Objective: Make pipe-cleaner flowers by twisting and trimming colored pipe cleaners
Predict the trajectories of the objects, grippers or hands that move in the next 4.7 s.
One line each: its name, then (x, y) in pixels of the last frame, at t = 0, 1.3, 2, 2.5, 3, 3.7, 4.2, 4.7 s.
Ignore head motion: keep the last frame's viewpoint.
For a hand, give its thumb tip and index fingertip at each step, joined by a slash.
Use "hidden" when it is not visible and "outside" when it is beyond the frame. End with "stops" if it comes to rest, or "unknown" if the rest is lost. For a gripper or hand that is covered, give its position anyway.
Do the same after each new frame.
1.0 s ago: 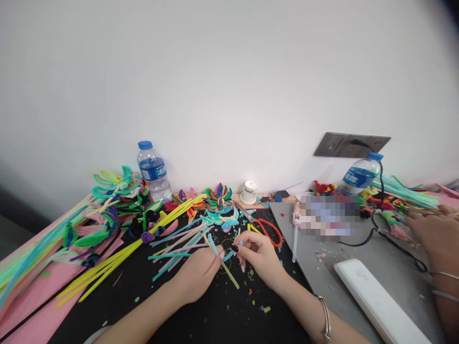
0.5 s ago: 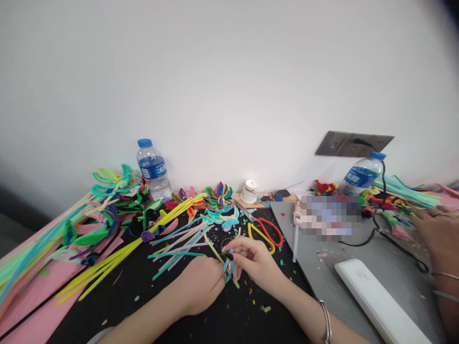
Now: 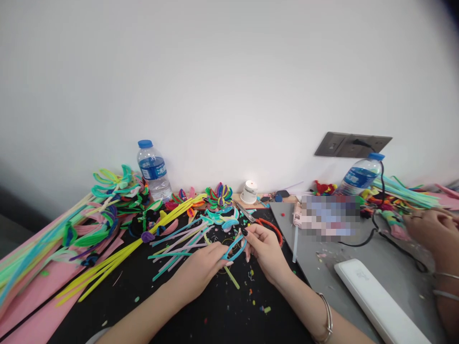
light blue pipe-cleaner bunch (petal): (235, 248) (231, 239) (233, 241) (236, 238) (232, 237) (231, 240) (234, 256) (228, 267)
left hand: (227, 257)/(231, 259) (216, 242)/(219, 249) (219, 245)/(216, 261) (220, 245)/(221, 261) (218, 238)/(219, 250) (218, 239)/(219, 252) (228, 253)/(227, 267) (228, 263)/(224, 278)
right hand: (244, 231)/(245, 235) (245, 232)/(250, 247) (250, 231)/(255, 245) (248, 227)/(251, 240) (243, 237)/(247, 249) (248, 233)/(239, 237) (231, 255)/(233, 254) (229, 265)/(233, 270)

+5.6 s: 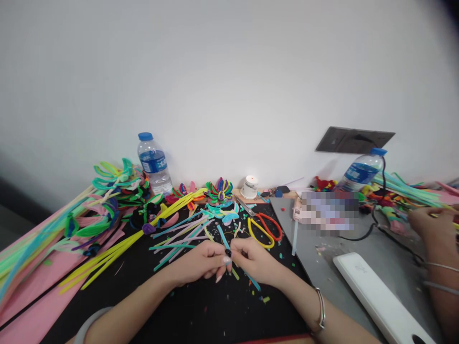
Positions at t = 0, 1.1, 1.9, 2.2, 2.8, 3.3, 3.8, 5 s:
light blue pipe-cleaner bunch (petal): (229, 254) (230, 252) (226, 237) (223, 233) (222, 235) (222, 247) (221, 245) (215, 232)
left hand: (232, 259)/(229, 273) (231, 253)/(225, 269) (226, 238)/(227, 251) (226, 238)/(225, 243) (212, 228)/(224, 231) (225, 241)/(223, 242) (225, 237)/(221, 250) (216, 226)/(216, 226)
right hand: (231, 254)/(240, 264) (235, 250)/(238, 259) (238, 230)/(239, 242) (228, 253)/(229, 246) (232, 241)/(233, 244) (232, 242)/(232, 245) (235, 237)/(239, 239) (223, 265)/(226, 264)

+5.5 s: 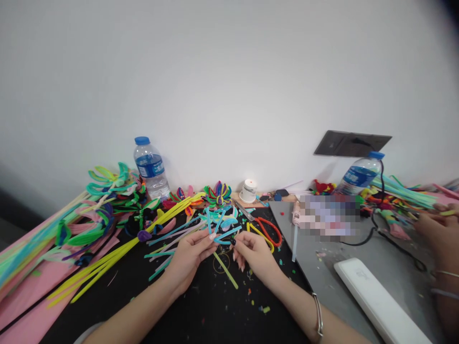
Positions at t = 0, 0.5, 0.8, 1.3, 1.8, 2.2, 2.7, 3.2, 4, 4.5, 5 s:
light blue pipe-cleaner bunch (petal): (217, 235) (218, 236) (217, 237) (223, 240) (227, 244) (221, 235) (231, 242) (230, 245) (227, 242) (227, 254) (226, 258)
left hand: (216, 235)/(216, 235) (218, 237)/(219, 235) (215, 234)/(214, 231) (221, 241)/(220, 243) (224, 248)/(226, 245) (218, 236)/(214, 226) (223, 247)/(230, 242) (225, 251)/(231, 241) (219, 246)/(222, 240) (225, 255)/(221, 274) (228, 259)/(225, 280)
right hand: (233, 242)/(237, 250) (236, 234)/(239, 237) (236, 238)/(240, 244) (243, 235)/(247, 245) (244, 232)/(251, 242) (230, 248)/(231, 243) (235, 237)/(239, 240) (238, 233)/(241, 237) (237, 233)/(242, 243) (229, 251)/(233, 254) (228, 255)/(232, 253)

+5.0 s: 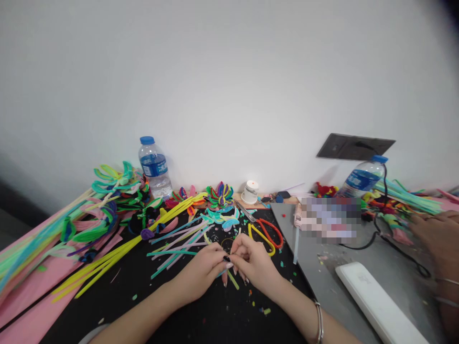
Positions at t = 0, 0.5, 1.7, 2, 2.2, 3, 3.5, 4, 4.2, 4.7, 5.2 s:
light blue pipe-cleaner bunch (petal): (227, 259) (229, 260) (219, 262) (214, 252) (208, 245) (205, 241) (206, 244) (202, 249) (208, 228) (201, 224) (198, 239)
red and yellow handled scissors: (259, 226) (259, 226) (258, 224) (258, 225) (262, 218) (243, 246) (246, 247) (246, 246) (244, 243) (239, 248) (244, 245)
left hand: (229, 259)/(226, 280) (224, 260)/(221, 277) (229, 247)/(227, 269) (221, 237)/(221, 257) (215, 230)/(216, 245) (208, 228)/(212, 244) (210, 228)/(211, 242) (210, 233)/(208, 244) (215, 233)/(212, 224) (204, 227)/(207, 225) (209, 229)/(207, 239)
right hand: (230, 256)/(234, 254) (232, 253)/(241, 267) (264, 234)/(260, 221) (267, 238)/(266, 230) (265, 227)/(269, 227) (236, 259)/(250, 252) (239, 260)/(258, 251) (240, 261)/(258, 253) (238, 254)/(256, 252) (230, 258)/(247, 261) (240, 258)/(256, 254)

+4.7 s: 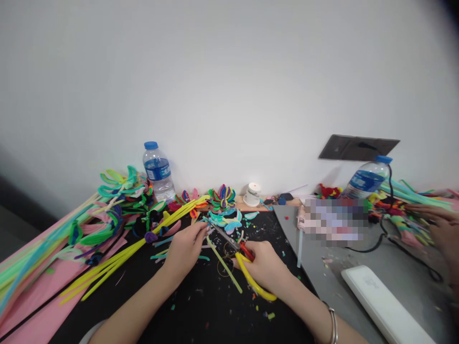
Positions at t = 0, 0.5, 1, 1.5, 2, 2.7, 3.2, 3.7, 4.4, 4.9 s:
light blue pipe-cleaner bunch (petal): (204, 227) (201, 243) (200, 262) (204, 248) (206, 231) (204, 248) (204, 231) (205, 231) (203, 235) (204, 236)
red and yellow handled scissors: (242, 251) (247, 249) (245, 256) (246, 249) (243, 252) (245, 253) (245, 244) (244, 242) (242, 243) (243, 246)
left hand: (207, 230)/(210, 229) (212, 233)/(209, 242) (209, 256)/(204, 258) (212, 238)/(208, 246) (205, 231)/(208, 228) (209, 241)/(208, 246) (209, 229)/(210, 229) (213, 233)/(214, 239) (213, 235)/(215, 243) (214, 237)/(216, 247)
right hand: (233, 262)/(250, 265) (243, 262)/(260, 258) (242, 279)/(259, 263) (243, 264)/(259, 256) (237, 261)/(253, 262) (240, 270)/(258, 260) (241, 265)/(249, 246) (239, 261)/(248, 244) (236, 261)/(246, 243) (246, 254)/(248, 248)

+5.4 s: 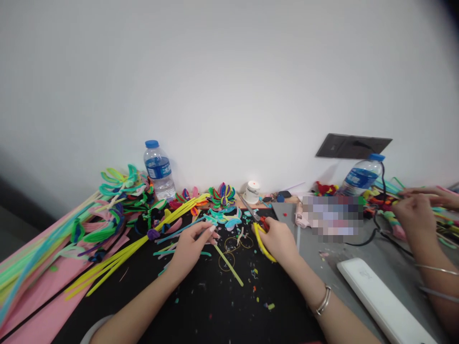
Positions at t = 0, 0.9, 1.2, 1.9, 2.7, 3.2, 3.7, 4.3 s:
light blue pipe-cleaner bunch (petal): (208, 233) (212, 238) (213, 240) (214, 233) (232, 242) (230, 248) (231, 248) (228, 245)
red and yellow handled scissors: (259, 222) (239, 245) (239, 246) (261, 219) (261, 223) stops
left hand: (215, 228)/(216, 230) (216, 229)/(218, 235) (217, 229)/(217, 236) (220, 232)/(223, 234) (227, 240)/(229, 250) (228, 247)/(217, 262) (229, 246)/(218, 265) (223, 242)/(211, 258)
right hand: (257, 225)/(264, 232) (235, 259)/(246, 252) (234, 261)/(247, 254) (262, 227)/(267, 227) (243, 239)/(249, 252) (238, 247)/(243, 258) stops

